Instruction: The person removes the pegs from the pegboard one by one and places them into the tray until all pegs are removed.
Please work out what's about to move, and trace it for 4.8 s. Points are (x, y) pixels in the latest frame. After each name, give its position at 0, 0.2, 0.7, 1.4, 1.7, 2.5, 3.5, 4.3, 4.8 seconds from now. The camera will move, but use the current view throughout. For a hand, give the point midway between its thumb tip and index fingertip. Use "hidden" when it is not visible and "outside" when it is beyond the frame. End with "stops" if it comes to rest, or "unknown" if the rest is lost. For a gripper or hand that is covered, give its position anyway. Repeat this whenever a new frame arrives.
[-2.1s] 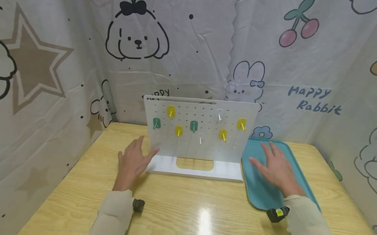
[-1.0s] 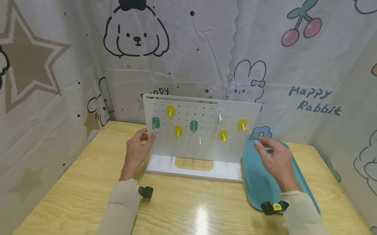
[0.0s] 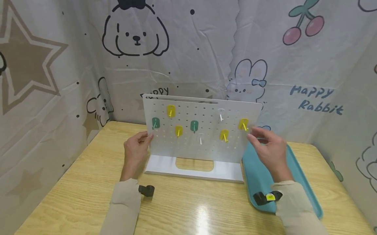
yellow peg hook: (243, 125) (244, 125) (244, 125) (242, 129) (249, 132) (262, 141) (257, 148) stops
right hand: (247, 131) (243, 130) (241, 130) (245, 129) (253, 130) (266, 138) (259, 144) (263, 141) (257, 139)

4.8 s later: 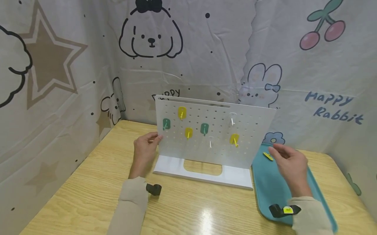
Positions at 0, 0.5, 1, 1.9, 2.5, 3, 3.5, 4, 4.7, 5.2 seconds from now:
yellow peg hook: (234, 139) (234, 139) (234, 139) (234, 139) (234, 139) (234, 139) (240, 139) (259, 145) (277, 150) (278, 154)
right hand: (269, 145) (253, 147) (239, 147) (233, 145) (233, 145) (233, 145) (239, 146) (258, 151) (274, 153) (274, 156)

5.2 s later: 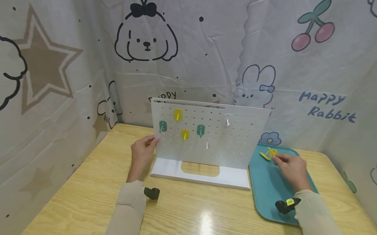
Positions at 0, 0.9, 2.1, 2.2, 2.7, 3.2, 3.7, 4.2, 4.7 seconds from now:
white peg hook: (228, 121) (228, 121) (228, 121) (228, 121) (228, 121) (228, 120) (229, 117) (244, 122) (262, 134)
right hand: (270, 155) (269, 154) (244, 133) (241, 132) (228, 126) (225, 126) (226, 124) (241, 130) (260, 141)

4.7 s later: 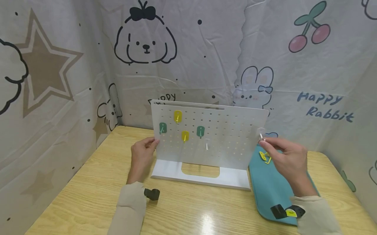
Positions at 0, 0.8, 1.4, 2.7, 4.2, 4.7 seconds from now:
white peg hook: (261, 134) (275, 147) (274, 154) (271, 169) stops
right hand: (259, 141) (273, 151) (270, 156) (264, 152) (213, 151) (205, 150)

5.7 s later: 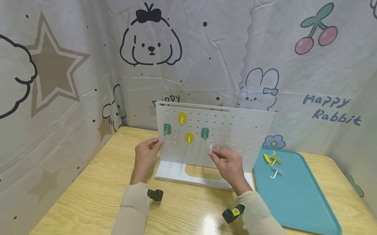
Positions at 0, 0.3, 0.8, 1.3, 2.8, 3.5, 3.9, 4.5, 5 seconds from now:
white peg hook: (211, 146) (216, 145) (232, 149) (257, 154) (279, 161) (276, 166) stops
right hand: (209, 152) (214, 152) (230, 155) (255, 160) (275, 165) (269, 157) (259, 154) (236, 148) (219, 144)

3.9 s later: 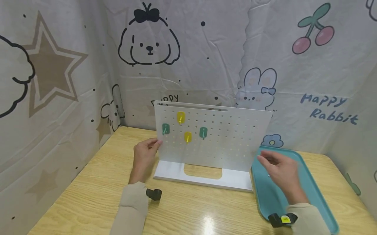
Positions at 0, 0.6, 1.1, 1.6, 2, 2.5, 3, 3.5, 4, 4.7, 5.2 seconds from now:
green peg hook: (203, 133) (203, 133) (203, 133) (203, 133) (204, 132) (203, 131) (214, 135) (236, 143) (260, 151) (274, 153) (275, 153)
right hand: (257, 154) (234, 148) (217, 143) (206, 138) (201, 139) (200, 139) (212, 143) (234, 151) (258, 159) (271, 157) (272, 157)

